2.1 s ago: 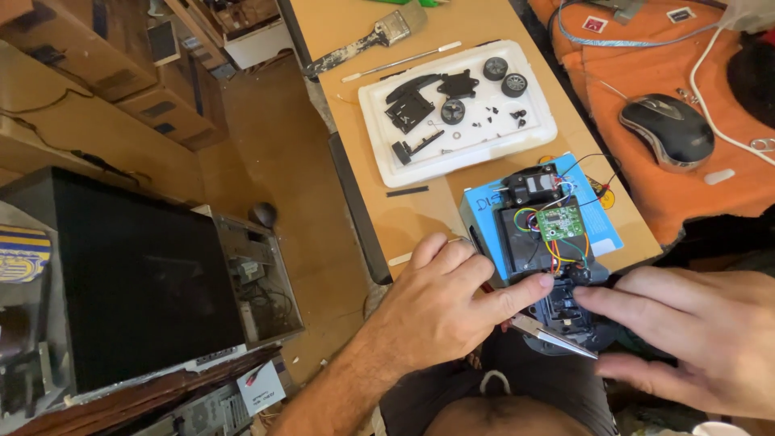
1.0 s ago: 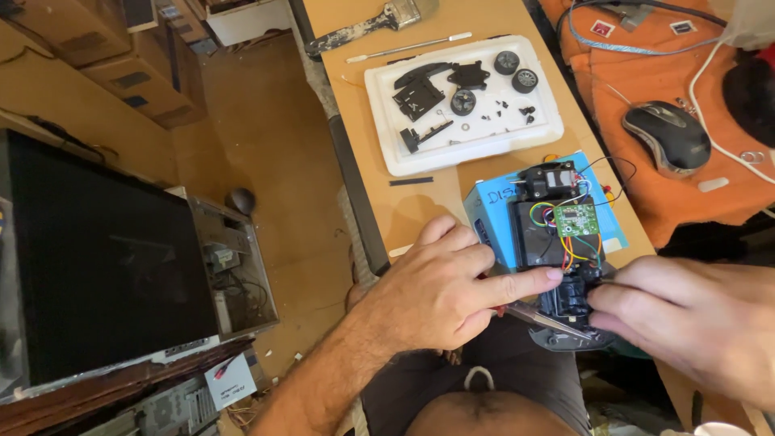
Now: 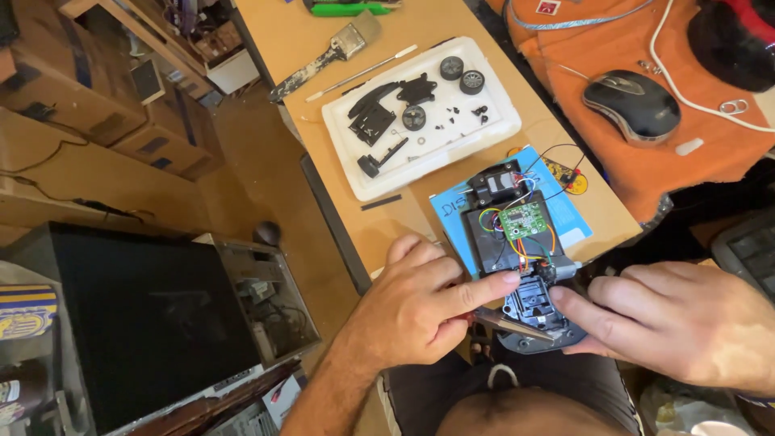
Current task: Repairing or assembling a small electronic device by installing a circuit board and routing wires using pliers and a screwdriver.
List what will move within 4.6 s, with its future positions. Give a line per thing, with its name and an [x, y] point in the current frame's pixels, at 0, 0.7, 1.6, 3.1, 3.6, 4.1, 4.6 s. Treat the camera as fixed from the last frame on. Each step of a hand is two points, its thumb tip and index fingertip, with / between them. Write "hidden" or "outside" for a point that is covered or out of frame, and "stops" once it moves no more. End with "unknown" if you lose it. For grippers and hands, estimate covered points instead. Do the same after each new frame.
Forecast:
red-handled needle-nose pliers: [489, 317] [483, 312] [485, 311] [487, 314] [487, 315] [371, 248] [387, 240]
green and black screwdriver: hidden hidden [594, 333] hidden [615, 332] stops
left hand: [464, 299]/[513, 279] [464, 315]/[507, 282] [463, 320]/[505, 285] [471, 323]/[510, 285] [473, 324]/[511, 286] [351, 274]/[354, 263] [382, 261]/[375, 245]
right hand: [566, 346]/[559, 291] [547, 325]/[542, 301] [549, 318]/[544, 294] [603, 340]/[559, 317] [596, 347]/[562, 315] [588, 369]/[551, 303] [603, 350]/[563, 323]

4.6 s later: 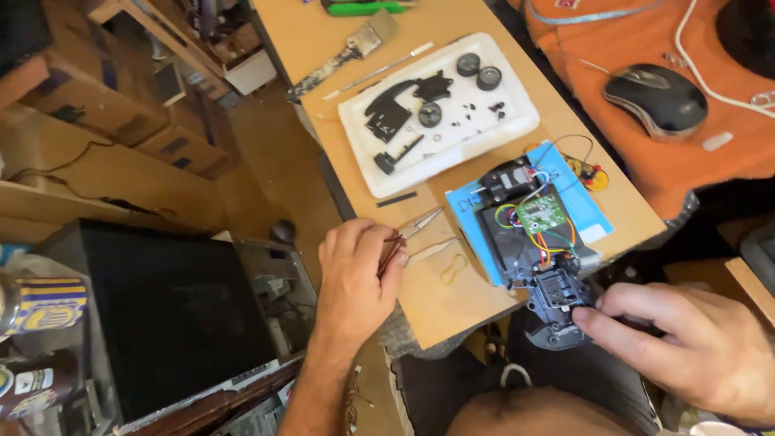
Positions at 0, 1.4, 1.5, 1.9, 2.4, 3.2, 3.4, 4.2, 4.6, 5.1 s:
black toy car chassis with circuit board and wires: [535, 246] [540, 244] [539, 243] [539, 245] [538, 238] [543, 235] stops
green and black screwdriver: [639, 325] [641, 322] [644, 320] [654, 334] [669, 328] [670, 328] [705, 326] [698, 305] [694, 295] [669, 291]
left hand: [400, 255]/[393, 239] [580, 288]/[565, 305] [579, 286]/[562, 302] [600, 313]/[588, 296] [584, 330]/[582, 309] [577, 328]/[566, 312] [573, 329]/[559, 312] [543, 303]/[548, 302] [525, 308]/[528, 304] [524, 306]/[530, 300]
right hand: [626, 346]/[584, 318] [592, 303]/[609, 287] [590, 305]/[613, 284] [597, 325]/[610, 299] [606, 316]/[620, 286] [591, 322]/[615, 288] [670, 331]/[662, 289] [730, 300]/[739, 312] [718, 311]/[700, 273] [663, 308]/[640, 272]

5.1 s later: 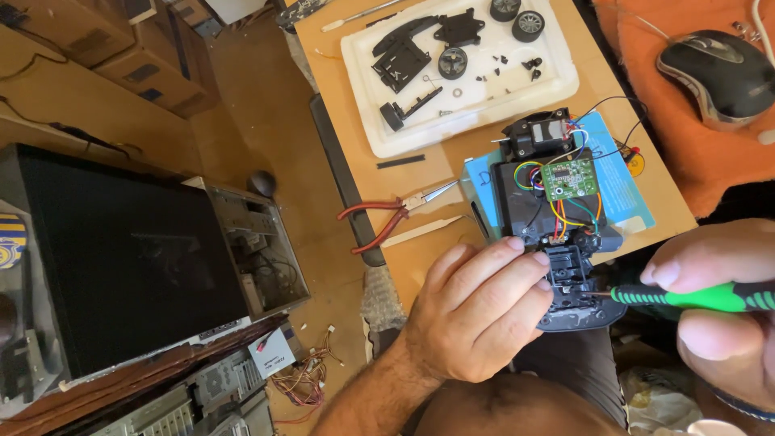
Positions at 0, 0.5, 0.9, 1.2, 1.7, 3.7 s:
left hand: [538, 300]/[544, 293] [540, 306]/[546, 294] [540, 304]/[545, 294] [540, 302]/[546, 296] [541, 301]/[546, 294] [418, 63]/[422, 71]

